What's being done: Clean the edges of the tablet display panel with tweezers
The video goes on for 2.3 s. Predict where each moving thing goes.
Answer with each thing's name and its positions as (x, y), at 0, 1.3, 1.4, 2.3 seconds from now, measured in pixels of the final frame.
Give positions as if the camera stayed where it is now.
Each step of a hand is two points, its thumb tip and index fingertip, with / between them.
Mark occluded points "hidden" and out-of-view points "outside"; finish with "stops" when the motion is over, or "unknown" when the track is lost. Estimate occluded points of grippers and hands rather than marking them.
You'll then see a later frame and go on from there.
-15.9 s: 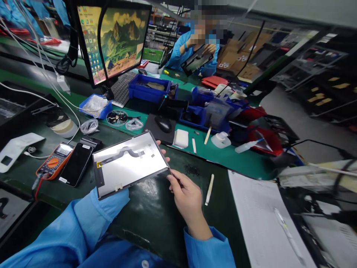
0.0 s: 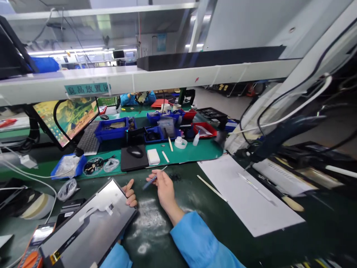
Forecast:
metal tweezers: (155, 178) (146, 185) stops
right hand: (158, 170)/(148, 172) (147, 188)/(142, 185) stops

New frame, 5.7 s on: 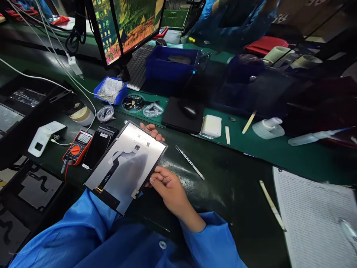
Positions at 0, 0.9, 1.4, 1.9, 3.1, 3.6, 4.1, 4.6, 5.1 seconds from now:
tablet display panel: (126, 167) (129, 172) (140, 182) (148, 186) (153, 187) (155, 186) (153, 188) (154, 183) (153, 195)
right hand: (147, 178)/(145, 173) (170, 160)/(166, 169) (177, 157)/(172, 163) (181, 159)/(176, 166) (183, 161)/(179, 166) (184, 162)/(179, 162) (178, 161)/(173, 157) (181, 163)/(177, 162) (184, 163)/(177, 157)

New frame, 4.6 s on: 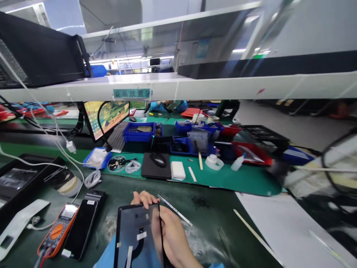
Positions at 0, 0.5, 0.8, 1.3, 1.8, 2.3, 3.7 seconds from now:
tablet display panel: (139, 240) (139, 256) (138, 256) (137, 260) (139, 262) stops

